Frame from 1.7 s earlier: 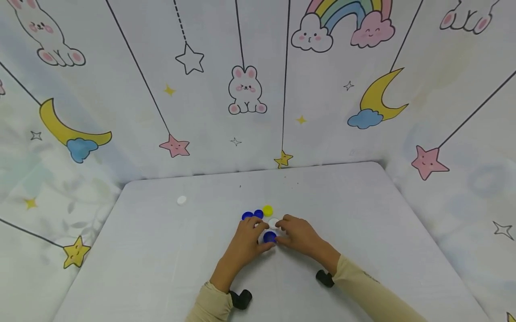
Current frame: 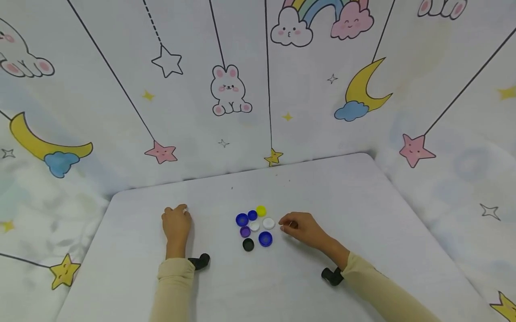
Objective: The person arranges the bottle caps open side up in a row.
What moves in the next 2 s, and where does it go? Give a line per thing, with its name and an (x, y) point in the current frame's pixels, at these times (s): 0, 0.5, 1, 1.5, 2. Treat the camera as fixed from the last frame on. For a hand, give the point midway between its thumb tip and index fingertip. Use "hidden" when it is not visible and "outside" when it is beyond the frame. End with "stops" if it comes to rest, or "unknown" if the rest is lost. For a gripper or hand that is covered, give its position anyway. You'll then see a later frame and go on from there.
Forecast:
white bottle cap: (185, 210) (209, 210) (228, 213) (249, 222) (266, 229)
left hand: (186, 210) (213, 208) (233, 212) (253, 223) (270, 233)
right hand: (282, 227) (279, 225) (272, 224) (267, 225) (271, 230)

